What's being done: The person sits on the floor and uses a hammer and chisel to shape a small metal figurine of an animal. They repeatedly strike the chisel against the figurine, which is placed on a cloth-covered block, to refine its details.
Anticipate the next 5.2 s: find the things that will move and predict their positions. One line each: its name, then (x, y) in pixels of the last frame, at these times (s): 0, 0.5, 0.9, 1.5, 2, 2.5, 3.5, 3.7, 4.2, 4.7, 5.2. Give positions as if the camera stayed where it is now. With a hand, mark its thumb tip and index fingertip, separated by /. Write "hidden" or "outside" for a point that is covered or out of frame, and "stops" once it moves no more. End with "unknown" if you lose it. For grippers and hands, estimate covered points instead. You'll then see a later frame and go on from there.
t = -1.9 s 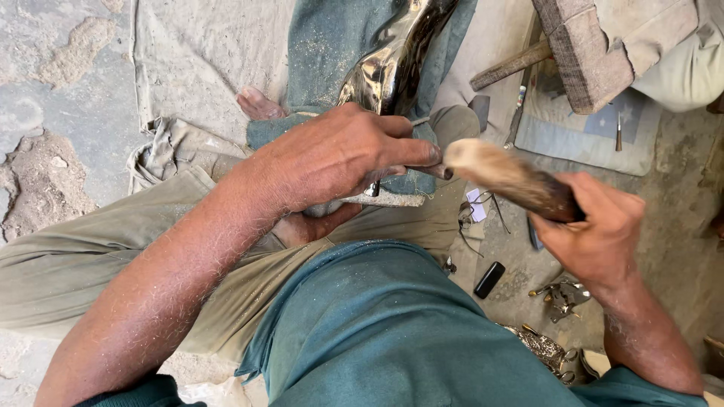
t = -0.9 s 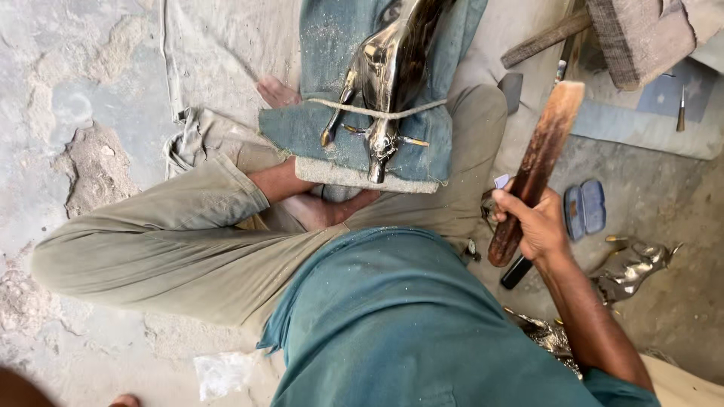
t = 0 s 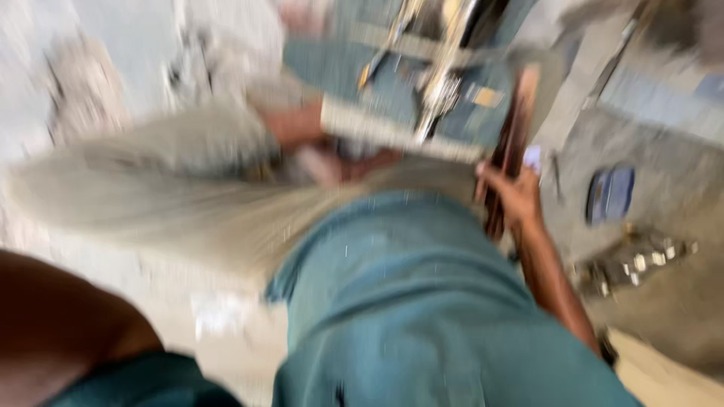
wooden striking stick: (512, 147) (506, 152) (509, 152) (508, 151) (511, 161) (505, 152) (600, 171) (639, 227) (587, 221) (495, 166) (504, 207)
small steel chisel: hidden hidden hidden outside hidden hidden (487, 111) (488, 115) (498, 148) (332, 46) (317, 54)
thin beige rope loop: (424, 47) (424, 47) (424, 47) (424, 47) (424, 47) (424, 47) (424, 47) (424, 47) (424, 47) (428, 69) (406, 60)
left hand: (277, 99)/(287, 44) (428, 86)/(447, 33) (423, 100)/(445, 52) outside (321, 30)/outside outside (462, 116)/(511, 91) (422, 123)/(508, 101) (400, 149)/(511, 125) (329, 68)/(346, 36) (340, 54)/(352, 32)
right hand: (469, 165)/(475, 162) (470, 156)/(478, 149) (471, 155)/(478, 149) (473, 161)/(479, 159) (480, 160)/(485, 158) (470, 156)/(476, 152) (508, 209)/(530, 201) (540, 202)/(568, 198) (513, 198)/(537, 197) (489, 166)/(515, 139) (450, 77)/(455, 70)

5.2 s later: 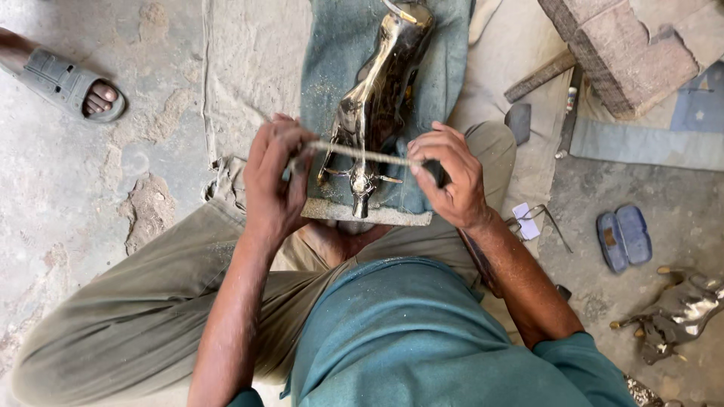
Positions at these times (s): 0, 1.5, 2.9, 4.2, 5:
wooden striking stick: (480, 260) (451, 215) (493, 62) (536, 82) (534, 86)
small steel chisel: (296, 162) (291, 159) (399, 74) stops
thin beige rope loop: (362, 155) (387, 186) stops
left hand: (314, 159)/(318, 143) (289, 180)/(295, 154) (383, 104)/(399, 58) (375, 106)/(399, 71) (376, 102)/(403, 68)
right hand: (407, 160)/(407, 154) (447, 227)/(466, 201) (514, 128)/(515, 97) (481, 155)/(488, 121) (479, 156)/(487, 124)

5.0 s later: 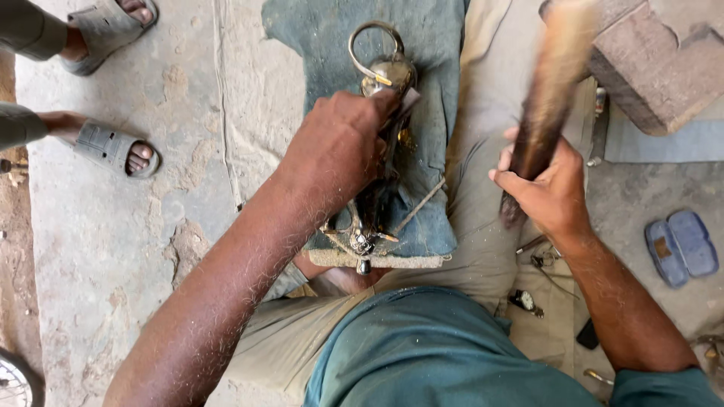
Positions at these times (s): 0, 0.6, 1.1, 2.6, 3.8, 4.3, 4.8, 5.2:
wooden striking stick: (545, 107) (543, 109) (485, 137) (531, 121) (495, 142) (497, 134) (575, 120) (593, 120)
small steel chisel: (402, 110) (411, 124) (412, 127) (413, 132) (411, 145) (408, 152) (400, 147) (408, 156)
left hand: (378, 143)/(401, 107) (377, 138)/(410, 108) (373, 135)/(408, 105) (368, 153)/(400, 116) (378, 172)/(394, 135) (382, 175)/(396, 142) (381, 172)/(388, 144) (380, 179)/(394, 146)
right hand: (498, 176)/(503, 142) (500, 176)/(503, 145) (495, 185)/(498, 157) (513, 181)/(520, 159) (520, 178)/(523, 154) (527, 181)/(528, 165) (521, 175)/(536, 161) (528, 183)/(539, 173)

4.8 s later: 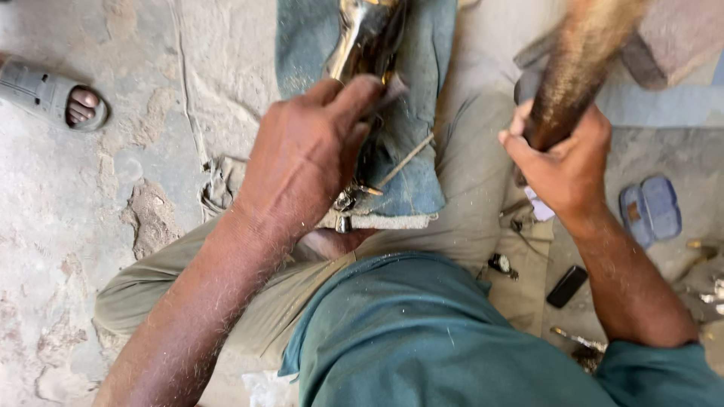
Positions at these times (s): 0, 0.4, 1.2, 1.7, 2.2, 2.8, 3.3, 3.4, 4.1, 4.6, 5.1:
wooden striking stick: (571, 74) (588, 76) (573, 83) (481, 114) (522, 95) (482, 107) (579, 93) (475, 119) (471, 101) (459, 102) (577, 156)
small steel chisel: (387, 95) (395, 106) (392, 109) (394, 113) (391, 114) (396, 122) (392, 122) (390, 127) (372, 125) (382, 117) (292, 78)
shiny brass bull figurine with looped tail: (368, 57) (368, 57) (368, 57) (368, 57) (368, 57) (368, 57) (368, 57) (368, 57) (368, 57) (368, 57) (352, 101)
left hand: (365, 124)/(373, 91) (363, 132)/(380, 94) (364, 142)/(378, 103) (363, 153)/(377, 105) (358, 150)/(378, 104) (366, 164)/(381, 113) (363, 166)/(375, 123) (363, 155)/(376, 118) (361, 156)/(361, 115) (355, 148)/(359, 110) (315, 111)/(298, 80)
right hand: (510, 134)/(526, 119) (515, 144)/(528, 133) (507, 143)/(522, 133) (507, 143)/(525, 141) (508, 144)/(524, 136) (512, 147)/(522, 134) (515, 141)/(532, 127) (511, 146)/(527, 141) (522, 126)/(533, 117) (512, 149)/(513, 119) (438, 192)/(451, 178)

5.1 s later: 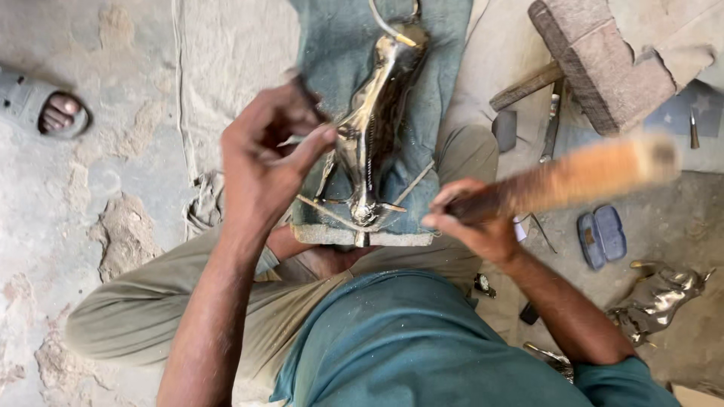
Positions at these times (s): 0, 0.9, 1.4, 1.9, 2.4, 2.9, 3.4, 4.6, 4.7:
wooden striking stick: (554, 183) outside (502, 16) outside outside outside outside outside outside
small steel chisel: (308, 99) (398, 76) (404, 73) (400, 70) (394, 72) (389, 75) (386, 79) (379, 78) (379, 80)
left hand: (328, 131)/(313, 102) (401, 107)/(402, 65) (406, 106)/(410, 65) (405, 106)/(406, 63) (401, 107)/(396, 63) (398, 108)/(391, 78) (393, 109)/(388, 71) (387, 106)/(379, 60) (389, 107)/(382, 64)
right hand: (431, 212)/(444, 200) (577, 46)/(575, 19) (583, 55)/(570, 29) (562, 26)/(551, 8) (535, 12)/outside (538, 6)/outside (529, 8)/outside (561, 12)/outside (565, 15)/outside

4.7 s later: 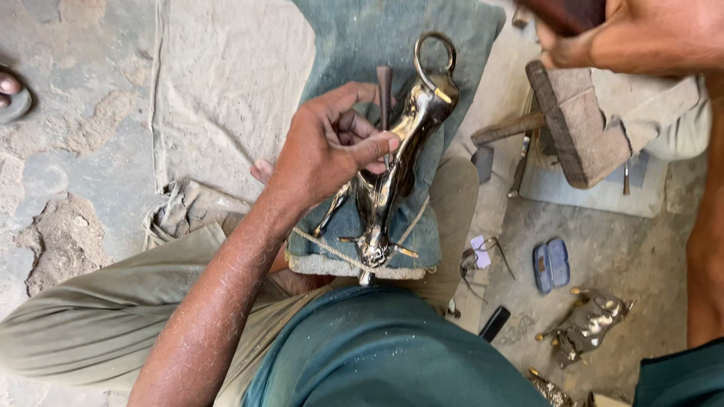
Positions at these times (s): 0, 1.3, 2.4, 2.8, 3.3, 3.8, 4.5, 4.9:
wooden striking stick: (566, 14) (470, 47) (467, 53) (466, 56) (636, 39) (623, 40) (605, 40) (641, 61)
small steel chisel: (385, 111) (378, 114) (370, 113) (372, 128) (365, 126) (368, 121) (281, 124) (368, 132)
left hand: (393, 139)/(388, 95) (389, 143)/(375, 107) (389, 147)/(371, 106) (387, 154)/(366, 108) (385, 153)/(360, 112) (383, 152)/(362, 105) (318, 139)/(292, 117) (381, 167)/(369, 122)
right hand: (553, 77)/(548, 37) (560, 80)/(556, 30) (565, 81)/(573, 20) (571, 86)/(579, 23) (583, 87)/(593, 20) (591, 84)/(608, 20) (594, 66)/(607, 52) (579, 87)/(594, 83)

